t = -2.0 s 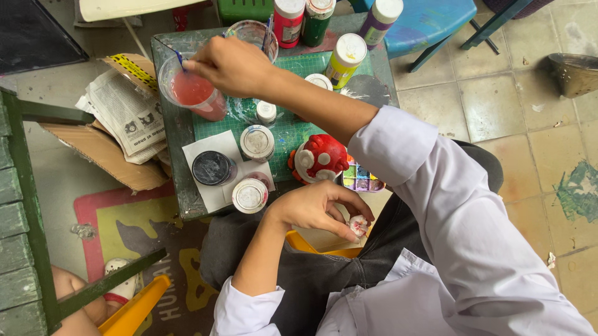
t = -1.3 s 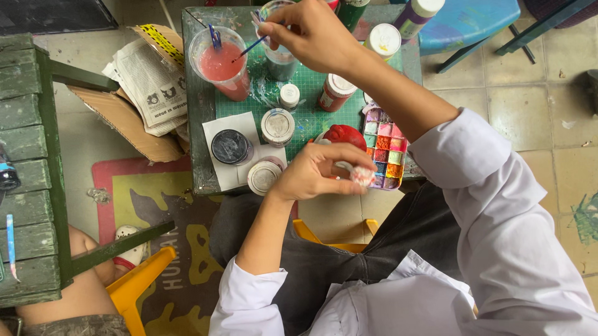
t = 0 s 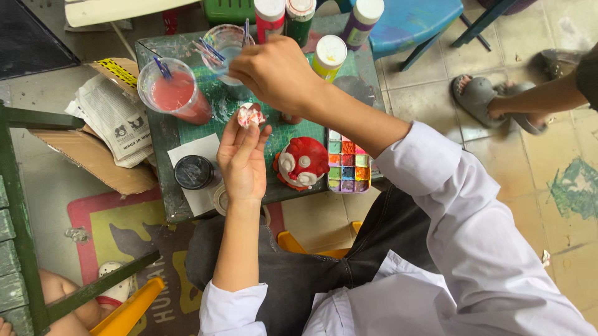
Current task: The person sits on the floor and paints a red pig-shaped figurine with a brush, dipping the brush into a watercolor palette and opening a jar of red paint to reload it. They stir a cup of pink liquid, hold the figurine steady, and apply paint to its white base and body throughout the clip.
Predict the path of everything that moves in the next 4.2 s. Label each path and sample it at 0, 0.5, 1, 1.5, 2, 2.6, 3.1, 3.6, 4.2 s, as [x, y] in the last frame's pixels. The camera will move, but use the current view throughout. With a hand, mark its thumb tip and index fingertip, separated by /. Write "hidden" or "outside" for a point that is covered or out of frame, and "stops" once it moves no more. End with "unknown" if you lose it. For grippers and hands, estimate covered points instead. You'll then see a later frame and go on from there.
thin blue paintbrush: [221, 74] [245, 78] [299, 129] [305, 137] [306, 155] [316, 156] [322, 155] [328, 152] [332, 160]
crumpled paint-stained tissue: [249, 116] [260, 121] [285, 125] [284, 133] [274, 152] [281, 153] [285, 155] [269, 150] [289, 160]
left hand: [254, 130]/[245, 109] [266, 134]/[256, 112] [287, 140]/[280, 114] [282, 146]/[281, 120] [275, 158]/[274, 144] [287, 155]/[283, 144] [292, 157]/[287, 147] [278, 154]/[273, 144] [296, 173]/[288, 146]
right hand: [233, 76]/[233, 68] [290, 104]/[288, 100] [339, 149]/[334, 146] [342, 151]/[340, 148] [337, 164]/[334, 158] [348, 160]/[345, 161] [351, 161]/[351, 155] [364, 159]/[366, 150] [372, 161]/[372, 155]

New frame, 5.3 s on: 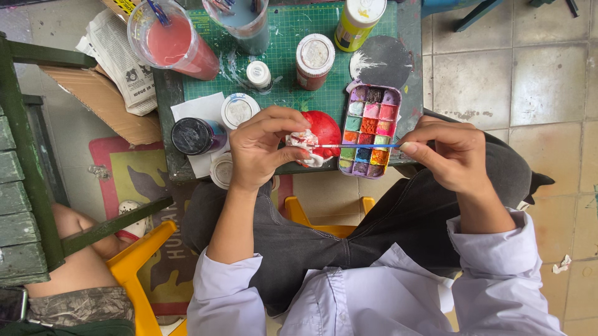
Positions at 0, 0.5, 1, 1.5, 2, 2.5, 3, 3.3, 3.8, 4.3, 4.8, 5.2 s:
thin blue paintbrush: [360, 146] [354, 145] [349, 133] [359, 135] [359, 139] [369, 131] [383, 75] [420, 66] [402, 64] [375, 63] [328, 60] [336, 50]
crumpled paint-stained tissue: [302, 142] [303, 142] [300, 132] [294, 128] [302, 139] [265, 131] [234, 107] [232, 103] [226, 85] hidden hidden hidden
red paint jar: [312, 75] [312, 75] [312, 75] [312, 75] [312, 75] [312, 75] [312, 75] [312, 75] [312, 71] [284, 107] [280, 179] [292, 185]
white jar lid with red inside: [316, 53] [316, 53] [316, 53] [316, 53] [316, 53] [316, 53] [316, 53] [316, 53] [315, 46] [295, 64] [295, 153] [299, 151]
left hand: [307, 155]/[301, 125] [309, 155]/[304, 127] [306, 133]/[303, 122] [300, 140]/[291, 114] [310, 149]/[305, 131] [267, 129]/[262, 121] [213, 104]/[236, 103] [214, 95]/[235, 98] [221, 83]/[211, 58] [314, 93]/[263, 48] [283, 205]/[314, 148] [290, 215]/[331, 161]
right hand: [407, 147]/[405, 144] [395, 145]/[394, 144] [389, 139]/[388, 138] [408, 139]/[407, 137] [394, 143]/[395, 138] [414, 132]/[411, 135] [417, 99]/[406, 107] [389, 87]/[407, 93] [306, 69]/[319, 31] unknown

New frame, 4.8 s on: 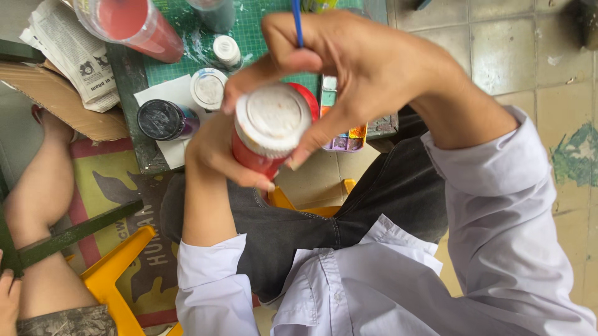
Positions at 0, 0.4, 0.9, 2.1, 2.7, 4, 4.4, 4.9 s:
thin blue paintbrush: [297, 23] [304, 17] [285, 35] [380, 125] outside [401, 215] [320, 170] [315, 163]
red paint jar: [260, 154] [274, 157] [269, 152] [307, 179] [302, 178] [287, 159] stops
white jar lid with red inside: [273, 117] [278, 116] [281, 124] [342, 159] [319, 42] [278, 16] stops
left hand: [265, 188]/[291, 127] [274, 195]/[309, 138] [276, 188]/[292, 152] [311, 202]/[324, 178] [301, 210]/[319, 166] [297, 163]/[291, 122] [298, 168]/[291, 120] [297, 167]/[293, 117]
right hand: [302, 152]/[314, 60] [318, 156]/[313, 74] [314, 148]/[317, 71] [365, 179]/[355, 121] [329, 73]/[356, 20] [459, 261]/[454, 215] [335, 204]/[353, 180] [336, 180]/[354, 164]

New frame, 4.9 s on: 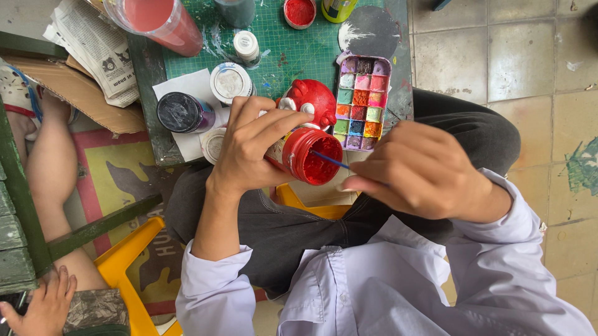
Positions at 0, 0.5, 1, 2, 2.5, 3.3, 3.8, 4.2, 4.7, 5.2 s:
thin blue paintbrush: [332, 161] [336, 153] [376, 156] [387, 117] [380, 119] [407, 117] [393, 115] [385, 121] [367, 116] [371, 111]
red paint jar: [307, 154] [308, 153] [306, 153] [247, 119] [248, 115] [250, 111] stops
left hand: [310, 165]/[309, 115] [309, 163]/[309, 112] [307, 163]/[307, 112] [301, 150]/[246, 77] [295, 146]/[241, 77] [293, 148]/[242, 76] [293, 148]/[244, 76] [293, 150]/[245, 75] stops
right hand: [352, 178]/[372, 163] [351, 174]/[370, 158] [390, 159]/[408, 153] [395, 117]/[404, 114] [382, 120]/[395, 114] [383, 117]/[391, 114] [369, 118]/[381, 115] [366, 117]/[380, 115] [355, 116]/[370, 114] [360, 111]/[373, 111]

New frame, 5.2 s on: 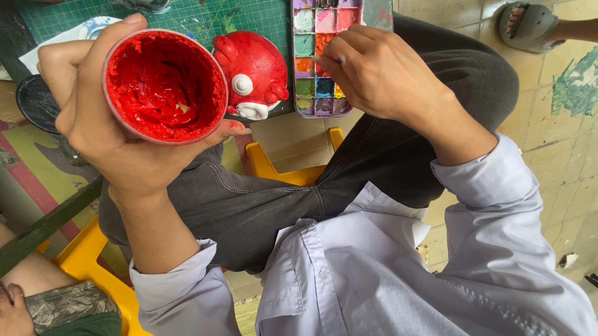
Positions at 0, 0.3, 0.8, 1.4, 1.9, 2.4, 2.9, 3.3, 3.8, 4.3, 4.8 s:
thin blue paintbrush: [341, 59] [340, 58] [341, 58] [336, 63] [339, 62] [341, 63] [349, 56] [376, 60] [377, 63] [359, 64] [341, 50]
red paint jar: [165, 88] [170, 89] [168, 88] [170, 87] [173, 86] [176, 85] [176, 85] [178, 82] [177, 76] [175, 72] [168, 81]
left hand: [237, 134]/[139, 35] [238, 136]/[141, 39] [237, 134]/[139, 37] [237, 134]/[141, 37] [240, 134]/[145, 36] [242, 133]/[149, 37] [238, 132]/[144, 36] [234, 131]/[147, 38] [234, 123]/[151, 39] [234, 122]/[151, 34] [232, 131]/[137, 37]
right hand: [327, 59]/[343, 58] [321, 66]/[342, 63] [320, 63]/[340, 61] [320, 67]/[337, 62] [325, 69]/[334, 63] [324, 72]/[333, 65] [333, 66]/[340, 55] [381, 58]/[383, 50] [386, 59]/[390, 56] [341, 71]/[362, 66] [324, 62]/[349, 59]

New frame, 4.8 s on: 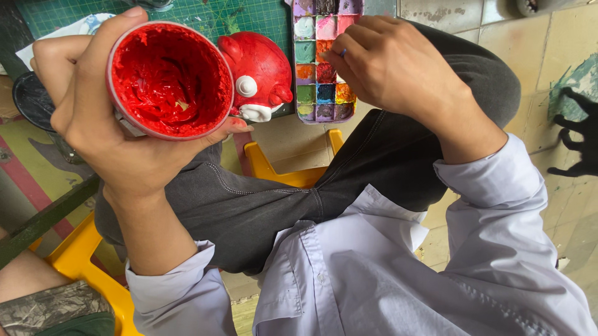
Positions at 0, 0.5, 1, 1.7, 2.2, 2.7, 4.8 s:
thin blue paintbrush: [344, 52] [338, 53] [339, 52] [334, 58] [336, 53] [327, 68] [335, 65]
red paint jar: [170, 81] [176, 85] [172, 87] [165, 86] [162, 86] [165, 83] [238, 9]
left hand: [233, 132]/[140, 35] [236, 131]/[145, 36] [236, 132]/[144, 37] [231, 132]/[136, 38] [230, 129]/[135, 35] [233, 130]/[139, 36] [158, 18]/[122, 20]
right hand: [326, 64]/[351, 62] [325, 67]/[344, 61] [328, 67]/[347, 61] [325, 67]/[341, 60] [326, 63]/[344, 56] [320, 73]/[340, 65] [319, 79]/[336, 71]

